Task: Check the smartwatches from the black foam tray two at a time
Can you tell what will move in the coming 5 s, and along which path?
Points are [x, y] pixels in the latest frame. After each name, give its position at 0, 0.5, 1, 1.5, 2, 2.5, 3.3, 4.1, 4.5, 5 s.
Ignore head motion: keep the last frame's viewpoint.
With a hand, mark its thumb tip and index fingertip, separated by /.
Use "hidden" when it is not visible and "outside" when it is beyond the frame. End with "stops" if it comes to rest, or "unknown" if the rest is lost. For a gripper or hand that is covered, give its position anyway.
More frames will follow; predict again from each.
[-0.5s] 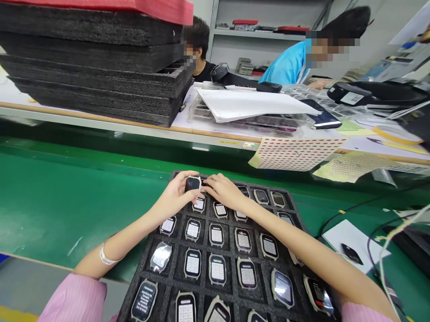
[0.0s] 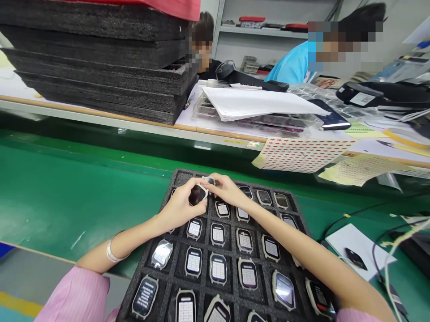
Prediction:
silver square smartwatch: [198, 194] [199, 193] [201, 198] [201, 200] [200, 197] [199, 195] [204, 193] [207, 195] [202, 187] [202, 190]
silver square smartwatch: [210, 181] [227, 195] [229, 202] [227, 205] [227, 205] [227, 205] [231, 200] [232, 203] [215, 188] [210, 187]
left hand: [205, 200]/[209, 185] [208, 199]/[209, 181] [211, 204]/[213, 190] [209, 206]/[213, 194] [207, 201]/[211, 189] [207, 201]/[211, 187] [208, 198]/[209, 182] [208, 199]/[212, 184] [205, 191]/[207, 175] [209, 189]/[208, 178]
right hand: [203, 183]/[205, 186] [231, 194]/[221, 180] [235, 202]/[221, 185] [231, 205]/[219, 190] [231, 206]/[217, 190] [230, 207]/[217, 190] [235, 200]/[223, 186] [231, 206]/[225, 185] [211, 197]/[210, 181] [217, 186]/[214, 171]

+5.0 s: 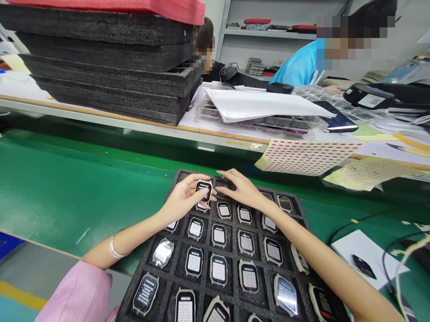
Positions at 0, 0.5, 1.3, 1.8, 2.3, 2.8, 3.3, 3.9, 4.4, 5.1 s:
silver square smartwatch: [204, 191] [200, 183] [189, 183] stops
silver square smartwatch: [267, 197] [268, 198] [291, 199] [300, 193] [298, 204] [286, 203] [290, 203] [285, 205] [282, 206] [276, 201]
left hand: [211, 189]/[210, 178] [206, 192]/[202, 169] [258, 199]/[255, 200] [260, 182]/[255, 186] [256, 202]/[258, 188] [254, 202]/[256, 185] [255, 201]/[257, 186] [252, 199]/[255, 183] [253, 200]/[256, 183] [250, 198]/[250, 184]
right hand: [219, 187]/[216, 173] [259, 195]/[257, 195] [279, 189]/[276, 190] [289, 191]/[278, 174] [290, 201]/[273, 183] [282, 202]/[269, 185] [284, 203]/[270, 186] [281, 204]/[267, 187] [279, 206]/[264, 190] [277, 201]/[265, 183]

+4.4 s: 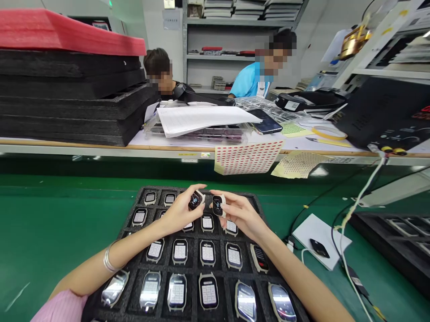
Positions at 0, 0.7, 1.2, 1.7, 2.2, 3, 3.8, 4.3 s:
silver square smartwatch: [218, 205] [220, 200] [222, 204] [220, 207] [229, 203] [229, 203] hidden hidden
silver square smartwatch: hidden hidden hidden hidden [244, 202] [241, 198] [225, 202] [226, 210]
right hand: [221, 205]/[211, 192] [222, 200]/[215, 185] [221, 205]/[215, 186] [219, 217]/[214, 194] [234, 206]/[231, 194] [236, 190]/[230, 186] [231, 203]/[220, 188] [232, 210]/[218, 195]

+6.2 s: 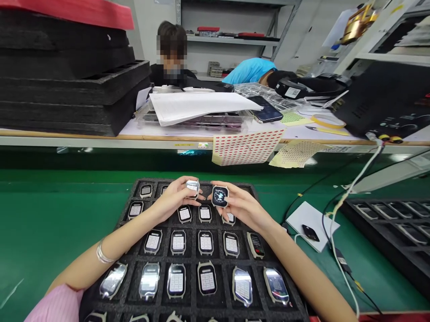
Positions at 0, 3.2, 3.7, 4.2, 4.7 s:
silver square smartwatch: [192, 188] [191, 185] [191, 189] [189, 202] [189, 203]
silver square smartwatch: [220, 196] [223, 200] [219, 202] [218, 205] [218, 207]
left hand: [199, 190]/[199, 180] [198, 192]/[198, 179] [195, 194]/[198, 181] [193, 209]/[197, 188] [191, 210]/[197, 192]
right hand: [226, 198]/[214, 182] [226, 196]/[215, 186] [224, 203]/[212, 186] [218, 207]/[211, 183] [216, 207]/[210, 186]

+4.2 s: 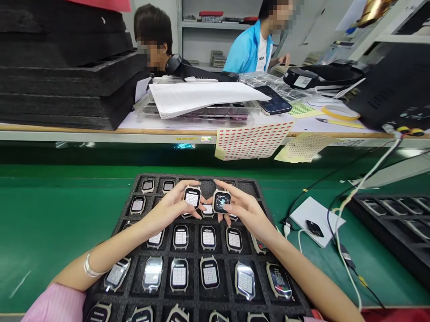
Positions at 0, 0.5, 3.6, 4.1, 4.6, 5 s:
silver square smartwatch: [192, 198] [191, 199] hidden hidden [147, 217] [198, 227]
silver square smartwatch: [222, 201] [221, 203] hidden hidden [234, 218] [233, 218]

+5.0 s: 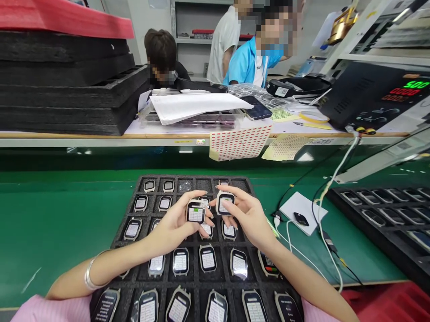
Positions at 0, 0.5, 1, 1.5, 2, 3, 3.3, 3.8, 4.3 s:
silver square smartwatch: [169, 185] [169, 185] [169, 185] [169, 185] [169, 185] [168, 185] [168, 185] [176, 172] [183, 196]
silver square smartwatch: [196, 212] [191, 209] [190, 209] [188, 206] [195, 201] [202, 186] stops
silver square smartwatch: [223, 183] [223, 183] [223, 183] [223, 183] [223, 183] [220, 184] [215, 180] [209, 194] [217, 199]
silver square smartwatch: [225, 203] [220, 204] [223, 207] [218, 209] [242, 181] hidden hidden [237, 186] [237, 186]
left hand: [206, 221]/[208, 193] [202, 218]/[201, 189] [201, 213]/[202, 193] [200, 216]/[198, 188] [206, 215]/[199, 181] [167, 191]/[169, 183] [169, 191]/[169, 184] [175, 178]/[179, 173] [182, 212]/[192, 186]
right hand: [223, 199]/[217, 185] [220, 212]/[217, 182] [224, 203]/[215, 190] [218, 218]/[213, 188] [237, 189]/[237, 176] [220, 187]/[220, 179] [219, 182]/[215, 170] [208, 201]/[210, 184] [219, 192]/[216, 187]

